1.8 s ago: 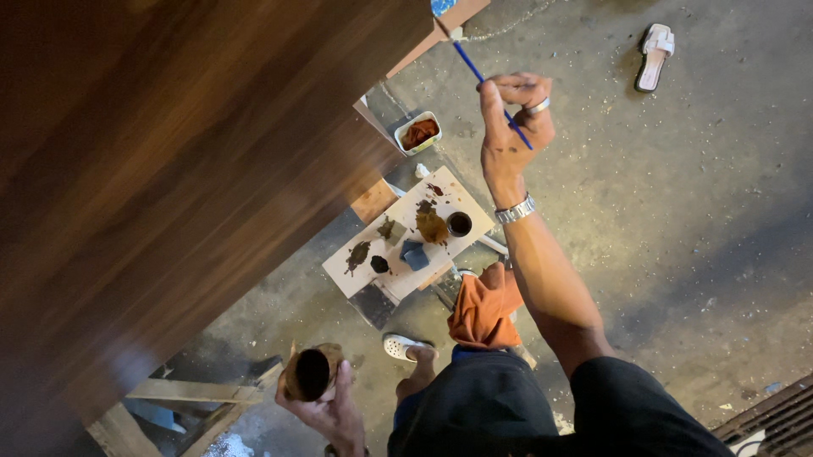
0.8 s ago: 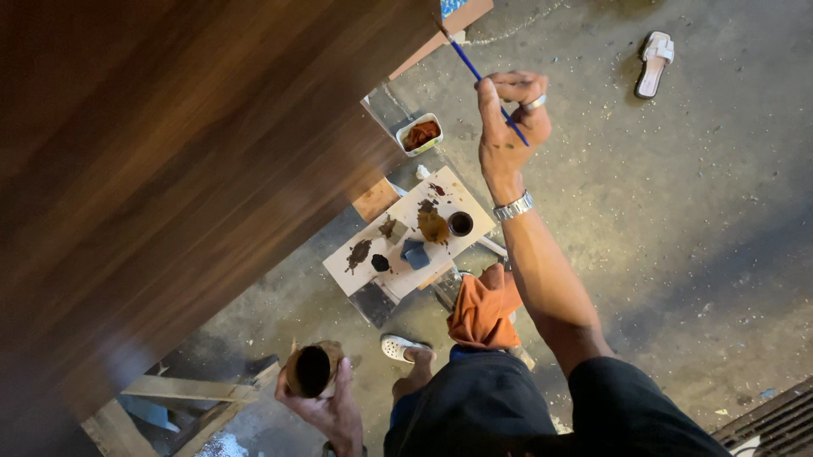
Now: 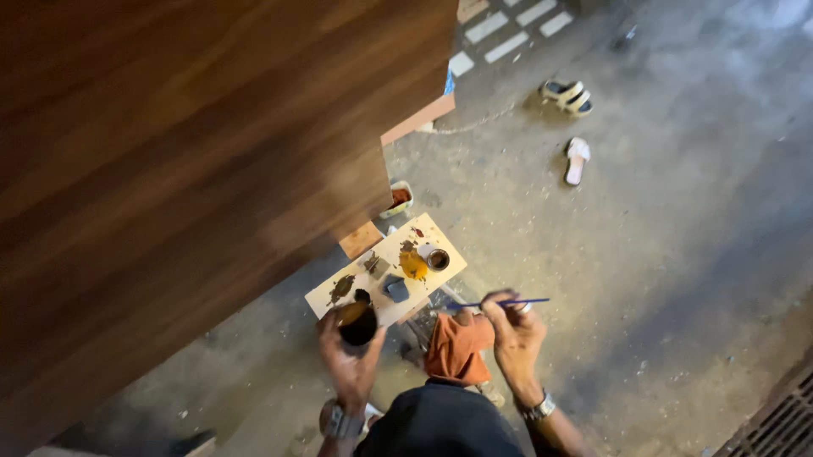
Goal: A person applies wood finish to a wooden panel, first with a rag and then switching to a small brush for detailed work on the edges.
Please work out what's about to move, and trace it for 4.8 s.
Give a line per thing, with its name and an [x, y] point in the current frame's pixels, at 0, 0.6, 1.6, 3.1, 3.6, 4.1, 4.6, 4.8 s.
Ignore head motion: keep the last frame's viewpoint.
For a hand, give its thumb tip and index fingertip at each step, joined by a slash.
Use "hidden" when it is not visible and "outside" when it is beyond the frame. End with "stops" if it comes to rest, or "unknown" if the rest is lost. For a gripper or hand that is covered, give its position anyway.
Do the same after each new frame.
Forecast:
thin blue-handled paintbrush: [493, 303] [375, 381] [404, 405] [578, 232] [582, 229] [573, 226] [575, 234] [636, 195]
small open tin can of brown wood stain: [357, 324] [347, 373] [281, 360] [406, 222] [402, 220] [403, 221] [400, 226] [373, 237]
left hand: [382, 331]/[335, 313] [384, 371]/[322, 347] [321, 356]/[239, 346] [451, 222]/[375, 199] [442, 222]/[373, 202] [445, 223]/[375, 206] [441, 227]/[370, 211] [412, 239]/[339, 226]
right hand: [487, 304]/[489, 309] [337, 406]/[344, 398] [387, 408]/[398, 402] [559, 241]/[573, 234] [571, 228]/[586, 235] [567, 227]/[588, 229] [579, 226]/[607, 236] [623, 172]/[642, 186]

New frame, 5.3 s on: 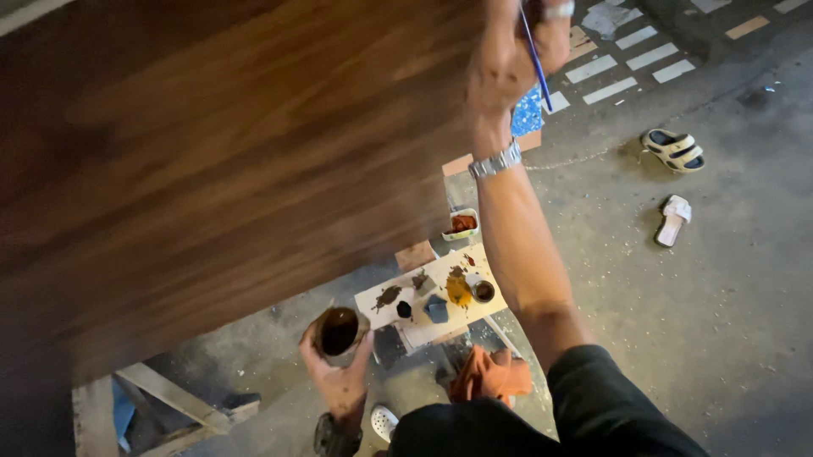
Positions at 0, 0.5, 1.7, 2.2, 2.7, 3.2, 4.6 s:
thin blue-handled paintbrush: [526, 25] [495, 27] [519, 2] outside outside outside [544, 11]
small open tin can of brown wood stain: [338, 334] [320, 337] [322, 326] [326, 326] [321, 326] stops
left hand: [370, 333]/[320, 321] [352, 336]/[302, 326] [353, 326]/[302, 315] [355, 325]/[308, 313] [351, 326]/[303, 313] [349, 329]/[301, 316] [347, 332]/[300, 321]
right hand: outside/[517, 20] outside/[507, 17] outside outside outside [504, 19]/[519, 11] [578, 5]/[547, 15]

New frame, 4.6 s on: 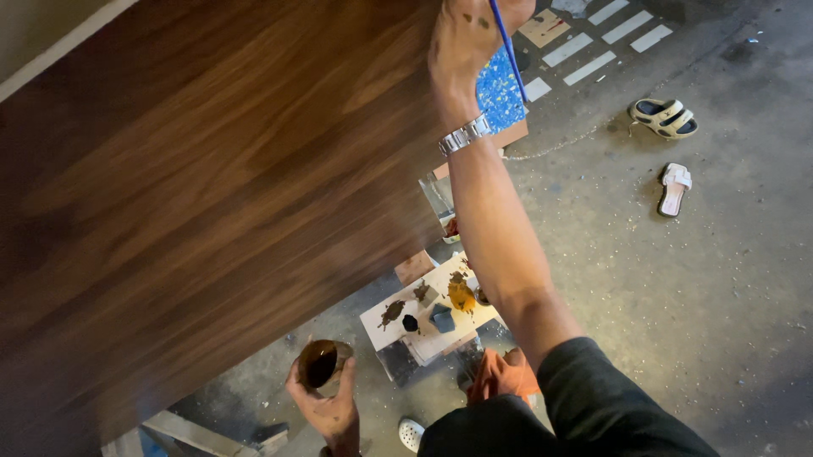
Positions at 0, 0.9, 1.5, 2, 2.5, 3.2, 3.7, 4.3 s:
thin blue-handled paintbrush: [495, 10] [491, 8] [489, 9] [502, 7] [498, 303] [458, 345] [508, 340] [510, 356]
small open tin can of brown wood stain: [320, 366] [318, 370] [320, 370] [323, 365] [378, 325] [443, 331] [422, 335] [420, 328]
left hand: [351, 361]/[302, 358] [348, 363]/[299, 361] [350, 364]/[302, 359] [354, 361]/[303, 358] [405, 331]/[363, 313] [466, 337]/[417, 313] [450, 336]/[394, 320] [446, 327]/[394, 315]
right hand: outside/[499, 14] outside/[494, 10] outside/[491, 14] outside/[492, 10] [467, 300]/[456, 290] [431, 361]/[443, 347] [473, 334]/[486, 336] [474, 351]/[485, 344]

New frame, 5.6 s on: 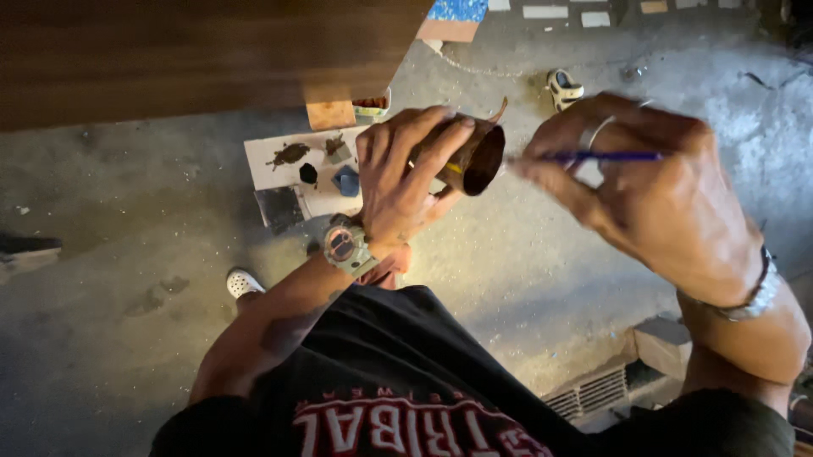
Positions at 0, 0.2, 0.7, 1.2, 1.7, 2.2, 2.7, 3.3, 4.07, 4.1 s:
thin blue-handled paintbrush: [574, 156] [564, 149] [628, 165] [644, 157] [670, 146] [696, 129] [598, 22] outside stops
small open tin can of brown wood stain: [467, 155] [472, 148] [453, 142] [447, 134] [449, 136] [379, 129] [242, 206] [248, 192] [246, 186] [247, 186]
left hand: [480, 157]/[466, 120] [477, 156]/[464, 118] [469, 158]/[436, 108] [465, 148]/[429, 101] [469, 144]/[431, 100] [419, 144]/[360, 93] [281, 207]/[220, 183] [290, 199]/[250, 174] [286, 189]/[227, 171] [287, 189]/[227, 170]
right hand: [512, 173]/[546, 165] [521, 158]/[535, 167] [565, 166]/[584, 156] [609, 145]/[615, 154] [637, 122]/[640, 144] [710, 110]/[712, 120] outside outside outside outside

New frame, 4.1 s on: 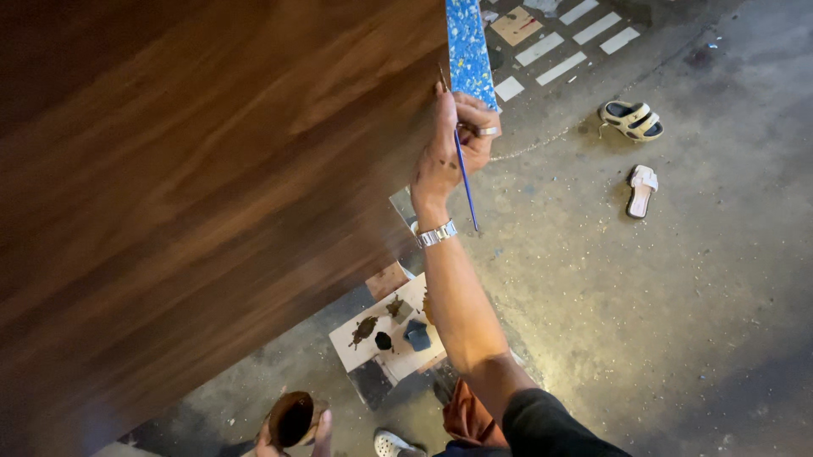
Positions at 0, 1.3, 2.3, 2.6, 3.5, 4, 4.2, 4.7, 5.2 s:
thin blue-handled paintbrush: [459, 149] [463, 152] [336, 380] [299, 447] outside outside outside outside outside
small open tin can of brown wood stain: [293, 420] [292, 422] [294, 420] outside outside outside outside outside outside
left hand: [325, 409]/[277, 412] [328, 414]/[273, 415] [322, 419]/[278, 407] outside outside outside outside outside outside
right hand: [447, 94]/[451, 119] [453, 99]/[455, 122] [430, 417]/[433, 391] [292, 456]/[292, 446] outside outside outside outside outside

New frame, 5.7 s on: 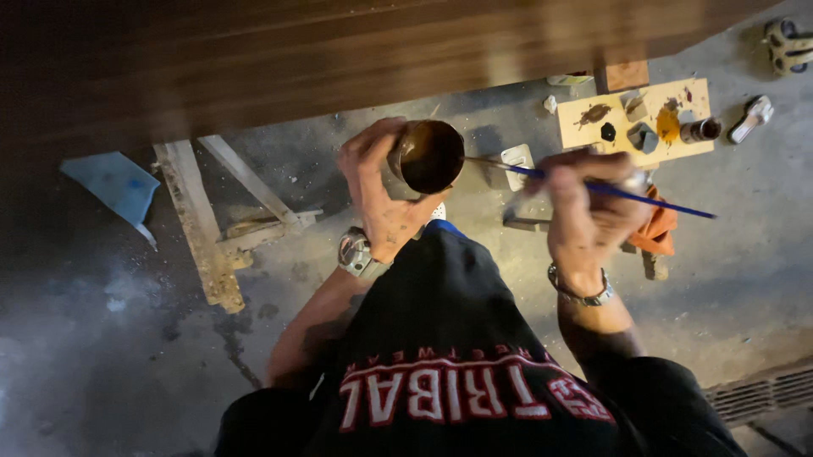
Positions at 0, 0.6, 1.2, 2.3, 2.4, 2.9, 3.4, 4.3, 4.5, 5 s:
thin blue-handled paintbrush: [587, 185] [586, 167] [501, 134] [442, 61] [440, 62] [438, 63] [436, 62] [443, 65] [438, 69] [425, 59]
small open tin can of brown wood stain: [424, 159] [432, 144] [356, 184] [382, 268] [383, 269] [383, 268] [385, 267] [386, 269] stops
left hand: [458, 168]/[398, 130] [465, 148]/[402, 114] [391, 187]/[334, 163] [404, 265]/[360, 257] [404, 265]/[361, 260] [403, 260]/[363, 260] [405, 263]/[364, 259] [407, 264]/[366, 260] stops
right hand: [551, 167]/[548, 176] [554, 165]/[547, 158] [467, 105]/[485, 115] [415, 38]/[441, 49] [413, 35]/[437, 49] [410, 34]/[435, 47] [409, 37]/[430, 46] [418, 33]/[434, 48] [411, 38]/[428, 56] [394, 30]/[416, 43]

